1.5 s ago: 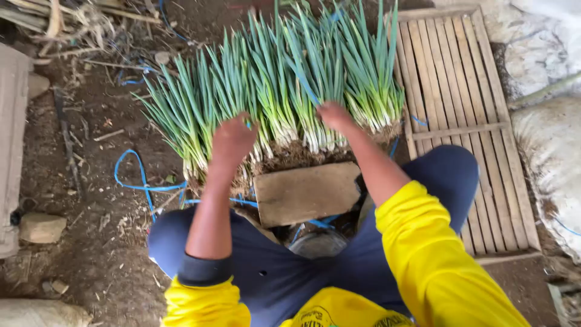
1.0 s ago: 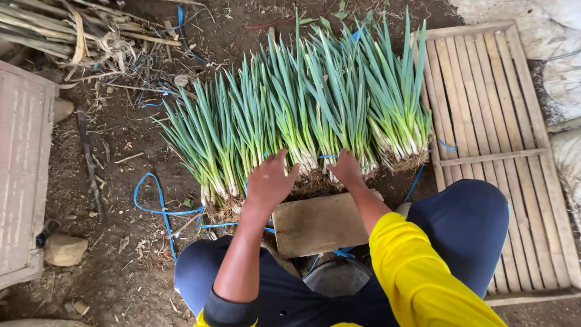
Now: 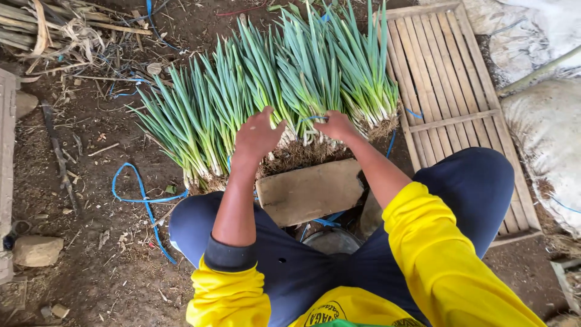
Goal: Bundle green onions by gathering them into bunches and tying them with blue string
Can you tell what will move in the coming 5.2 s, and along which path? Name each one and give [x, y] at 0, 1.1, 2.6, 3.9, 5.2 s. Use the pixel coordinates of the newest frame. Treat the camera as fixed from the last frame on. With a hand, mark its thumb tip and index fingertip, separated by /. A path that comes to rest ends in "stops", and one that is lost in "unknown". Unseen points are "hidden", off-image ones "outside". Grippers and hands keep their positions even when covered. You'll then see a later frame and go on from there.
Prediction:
large green onion bunch: [307, 82] [264, 58] [291, 81] [268, 81] [210, 94]
short blue string: [315, 118] [298, 118] [365, 120] [343, 136] [346, 132]
wilted onion leaf with dry tip: hidden [263, 11] [304, 57] [285, 62] [358, 67]
left hand: [284, 121]/[271, 112] [299, 111]/[268, 106] [295, 124]/[276, 123] [299, 119]/[260, 111] [257, 98]/[221, 120]
right hand: [310, 125]/[326, 118] [311, 140]/[319, 126] [323, 109]/[328, 97] [303, 126]/[309, 121] [312, 124]/[308, 121]

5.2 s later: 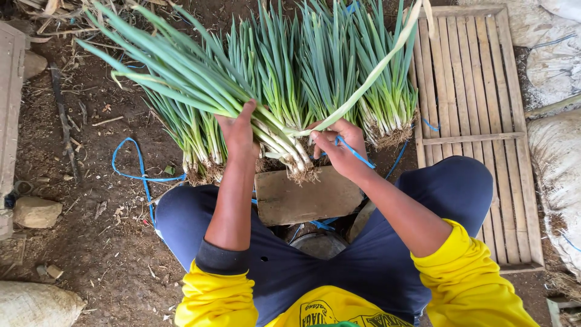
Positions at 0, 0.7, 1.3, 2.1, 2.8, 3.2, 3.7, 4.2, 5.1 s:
large green onion bunch: [209, 91] [166, 111] [156, 111] [236, 82] [247, 84] [239, 85] [238, 81] [280, 86] [195, 92]
short blue string: [350, 149] [373, 126] [387, 123] [347, 119] [345, 180] [343, 189] [364, 156] [344, 154] [353, 144]
wilted onion leaf with dry tip: [372, 80] [366, 91] [389, 80] [316, 164] stops
left hand: [260, 99]/[221, 114] [209, 97]/[190, 110] [197, 95]/[188, 112] [282, 100]/[240, 103] [281, 106]/[238, 101] [267, 98]/[231, 104] [257, 93]/[234, 105] [294, 110]/[272, 106] [253, 117]/[226, 104]
right hand: [314, 135]/[311, 131] [352, 103]/[349, 101] [364, 95]/[361, 96] [304, 143]/[310, 132] [297, 175]/[297, 160] [299, 180]/[296, 177] [323, 140]/[320, 136] [311, 143]/[316, 131] [324, 122]/[331, 107]

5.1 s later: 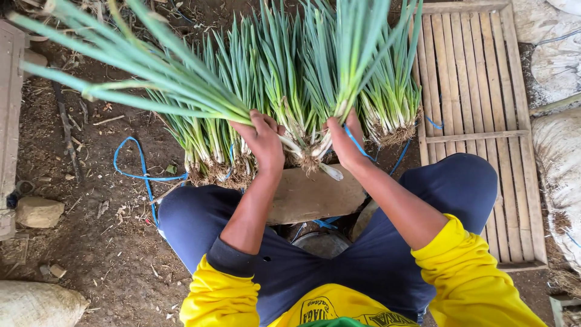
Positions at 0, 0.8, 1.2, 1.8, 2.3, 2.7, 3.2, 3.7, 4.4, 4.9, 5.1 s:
large green onion bunch: [195, 91] [149, 101] [247, 76] [247, 69] [219, 54] [251, 70] [253, 77] [280, 74] [219, 68] [263, 77] [271, 75]
short blue string: [356, 143] [378, 124] [360, 134] [349, 184] [337, 192] [344, 180] [340, 162] [339, 180] [334, 207] [346, 166] [340, 172]
small green onion bunch: [352, 77] [383, 68] [320, 76] [332, 84] stops
left hand: [254, 115]/[227, 102] [198, 104]/[195, 98] [264, 104]/[268, 98] [281, 106]/[270, 86] [270, 103]/[242, 87] [277, 103]/[251, 93] [296, 102]/[248, 91] [298, 110]/[283, 87] [239, 84]/[219, 67] [278, 100]/[259, 79] [283, 109]/[272, 90]
right hand: [326, 120]/[333, 105] [350, 100]/[361, 93] [316, 110]/[329, 103] [298, 174]/[305, 129] [295, 158]/[294, 160] [298, 158]/[295, 155] [301, 155]/[300, 151] [296, 164]/[302, 172] [295, 216]/[299, 222] [298, 159]/[306, 153] [295, 164]/[309, 158]

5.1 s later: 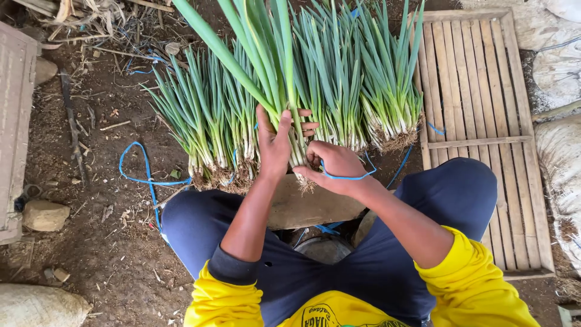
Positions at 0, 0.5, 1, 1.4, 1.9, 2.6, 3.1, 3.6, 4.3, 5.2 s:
large green onion bunch: [275, 82] [269, 76] [278, 82] [282, 84] [261, 90] [261, 85] [246, 84] [279, 83] [283, 87] [293, 92]
short blue string: [343, 177] [348, 169] [368, 143] [347, 165] [351, 159] [353, 167] [356, 167] [350, 168] [358, 159] [359, 157]
thin pale green onion leaf: hidden hidden hidden hidden hidden hidden hidden hidden [249, 57] [317, 66]
left hand: [287, 115]/[276, 97] [278, 110]/[270, 91] [287, 113]/[282, 94] [312, 126]/[294, 110] [306, 125]/[302, 107] [303, 123]/[303, 118] [280, 114]/[260, 103] [302, 120]/[272, 101] [303, 125]/[283, 105] [305, 124]/[276, 112]
right hand: [299, 169]/[312, 163] [317, 175]/[325, 177] [338, 122]/[340, 127] [301, 156]/[313, 140] [311, 147]/[317, 144] [311, 140]/[313, 139] [306, 151]/[307, 143] [306, 151]/[309, 142] [308, 142]/[315, 131] [317, 133]/[317, 131]

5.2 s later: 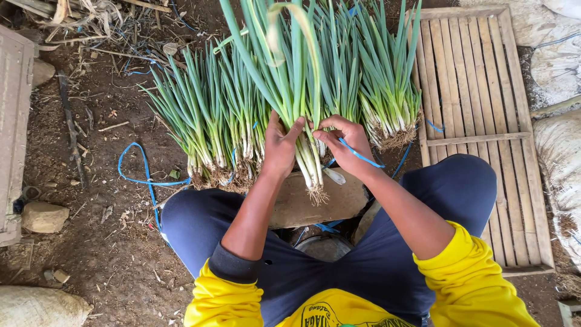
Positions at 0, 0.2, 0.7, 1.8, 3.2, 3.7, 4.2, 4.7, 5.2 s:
large green onion bunch: [290, 91] [271, 91] [230, 86] [229, 83] [275, 81] [285, 85] [286, 85] [284, 85] [272, 87]
short blue string: [358, 154] [356, 154] [364, 151] [371, 143] [355, 167] [354, 175] [355, 173] [353, 175] [361, 170]
thin pale green onion leaf: [315, 64] [327, 74] [335, 75] [318, 138] hidden hidden hidden hidden hidden
left hand: [303, 122]/[274, 111] [297, 112]/[270, 108] [253, 104]/[251, 98] [259, 104]/[234, 81] [302, 131]/[286, 111] [297, 119]/[273, 111] [295, 123]/[278, 104] [299, 118]/[284, 98] [282, 115]/[270, 100]
right hand: [315, 131]/[315, 129] [316, 132]/[315, 133] [326, 131]/[321, 132] [328, 141]/[331, 138] [315, 135]/[314, 131] [311, 151]/[310, 147] [310, 145]/[299, 132] [309, 147]/[307, 147] [313, 167]/[306, 168]

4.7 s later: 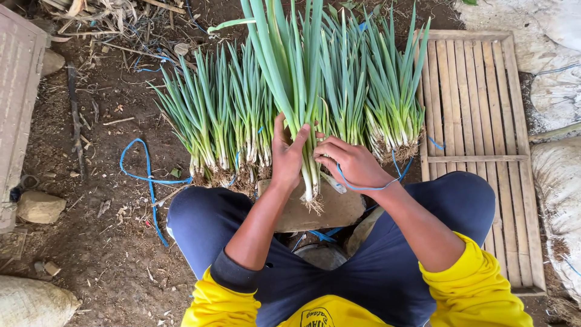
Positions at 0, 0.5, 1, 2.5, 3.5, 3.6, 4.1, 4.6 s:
large green onion bunch: [296, 95] [283, 96] [265, 93] [246, 102] [239, 103] [243, 102] [245, 102] [263, 112]
short blue string: [359, 188] [366, 183] [362, 168] [356, 175] [352, 180] [354, 179] [356, 175] [367, 167]
left hand: [309, 129]/[295, 108] [291, 124]/[280, 109] [292, 124]/[280, 115] [301, 139]/[301, 119] [298, 136]/[297, 121] [299, 135]/[297, 120] [288, 128]/[293, 117] [299, 147]/[312, 114]
right hand: [317, 157]/[315, 157] [319, 177]/[312, 178] [311, 170]/[319, 152] [311, 165]/[311, 160] [308, 162]/[310, 161] [309, 162]/[312, 162] [305, 169]/[306, 163] [316, 165]/[315, 161]

